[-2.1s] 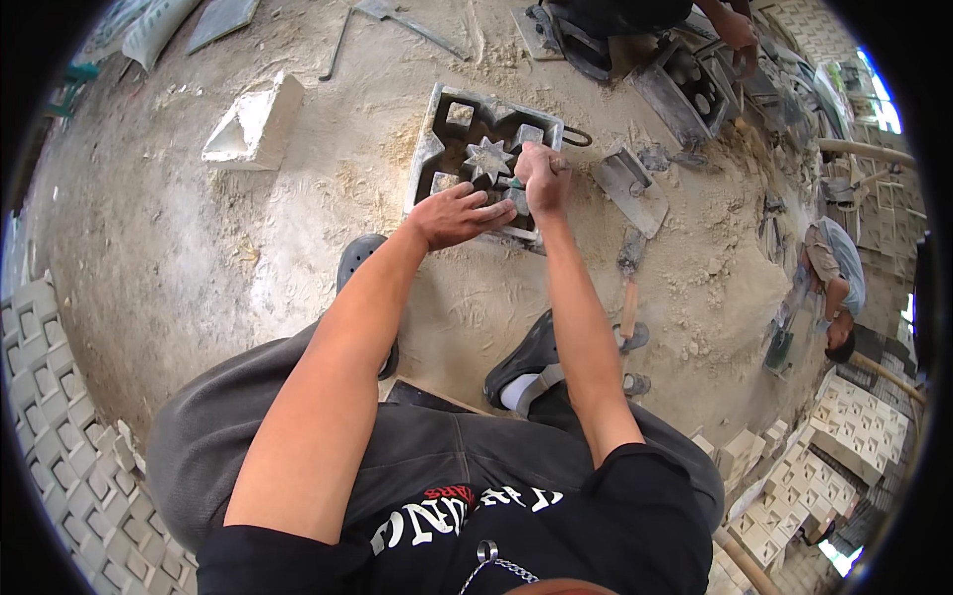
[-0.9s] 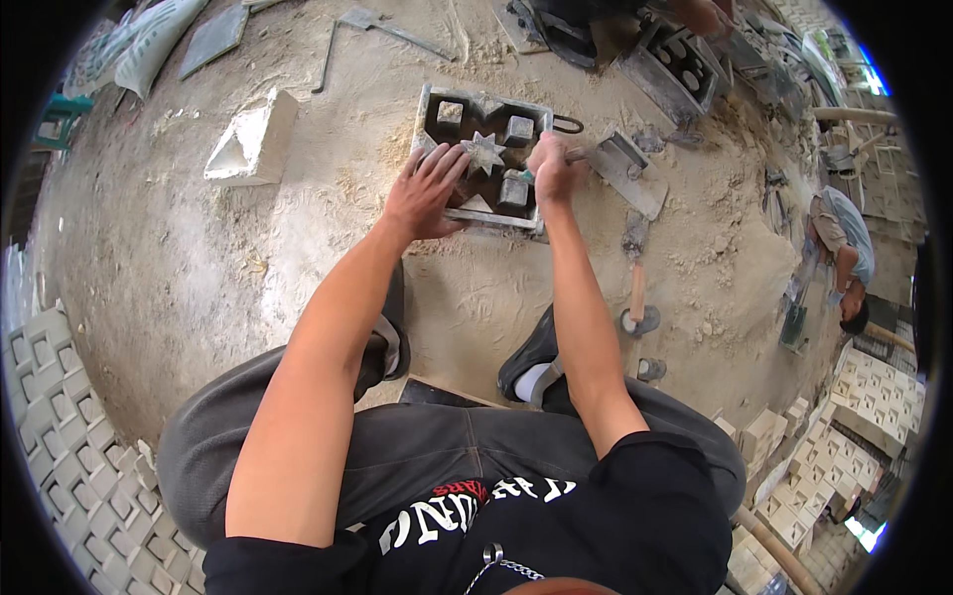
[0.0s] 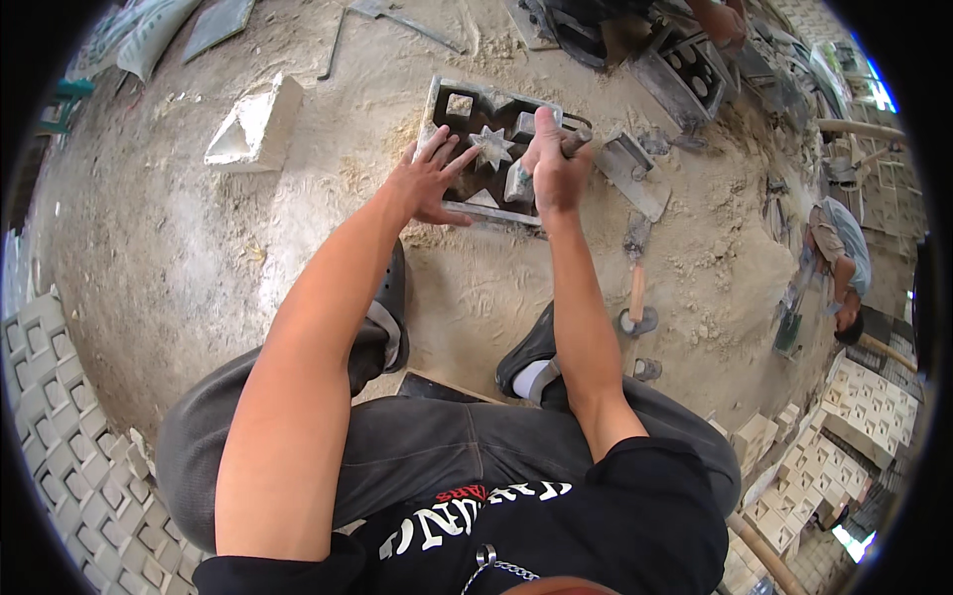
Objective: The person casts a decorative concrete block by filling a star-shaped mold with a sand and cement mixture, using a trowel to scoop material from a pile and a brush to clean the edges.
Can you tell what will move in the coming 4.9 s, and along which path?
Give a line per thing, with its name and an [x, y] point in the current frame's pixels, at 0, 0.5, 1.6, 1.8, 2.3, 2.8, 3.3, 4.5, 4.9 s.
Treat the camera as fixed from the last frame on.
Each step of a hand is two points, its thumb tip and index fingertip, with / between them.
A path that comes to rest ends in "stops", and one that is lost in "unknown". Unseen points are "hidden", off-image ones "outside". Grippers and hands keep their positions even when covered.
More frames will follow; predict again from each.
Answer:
metal hand tamper with green-wrapped handle: [548, 161] [538, 163] [524, 166] [508, 163] [513, 163] [505, 166] [520, 167] [499, 155] [511, 161]
left hand: [466, 222]/[476, 143] [446, 229]/[474, 145] stops
right hand: [538, 111]/[532, 160] [516, 125]/[513, 158] [507, 136]/[507, 169] [493, 137]/[495, 165] [490, 142]/[481, 148] [486, 144]/[482, 156] [504, 137]/[499, 162] [487, 114]/[485, 165] [510, 113]/[500, 164]

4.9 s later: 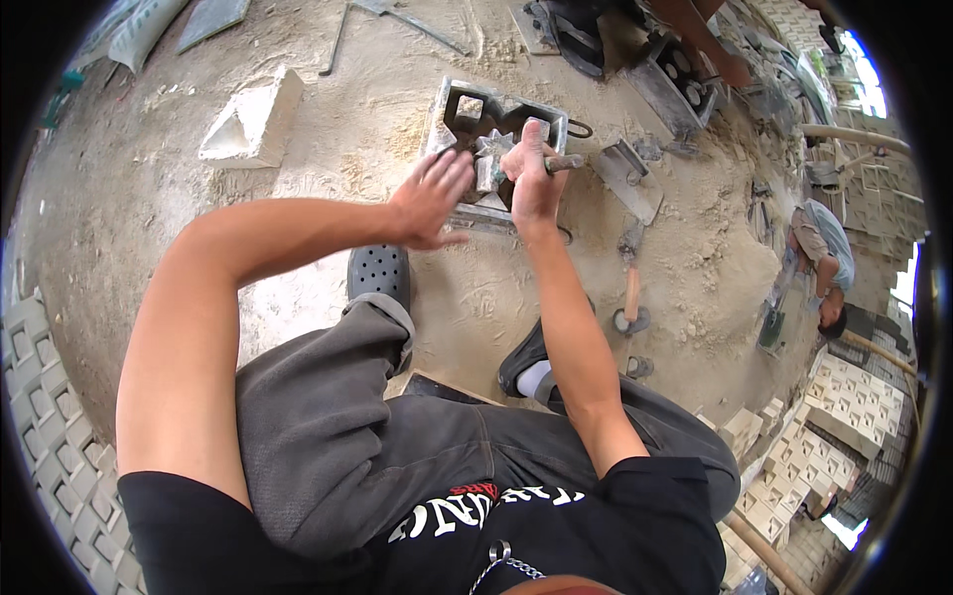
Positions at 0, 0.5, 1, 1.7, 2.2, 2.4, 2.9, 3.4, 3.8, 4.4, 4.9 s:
metal hand tamper with green-wrapped handle: [527, 168] [520, 170] [516, 171] [507, 151] [519, 161] [503, 156] [506, 165] [510, 161] [495, 152] [502, 160] [512, 159]
left hand: [465, 235]/[470, 170] [446, 227]/[467, 177] [430, 210]/[454, 169] [391, 212]/[450, 168] [379, 205]/[418, 160] [390, 224]/[430, 172] [385, 225]/[438, 179] [386, 225]/[439, 185] stops
right hand: [530, 121]/[516, 171] [518, 120]/[511, 171] [505, 138]/[501, 167] [494, 120]/[495, 148] [511, 122]/[502, 154] [491, 129]/[486, 155] [497, 120]/[502, 156] [491, 129]/[502, 159] [474, 130]/[485, 157] [482, 135]/[495, 158] [493, 129]/[501, 158]

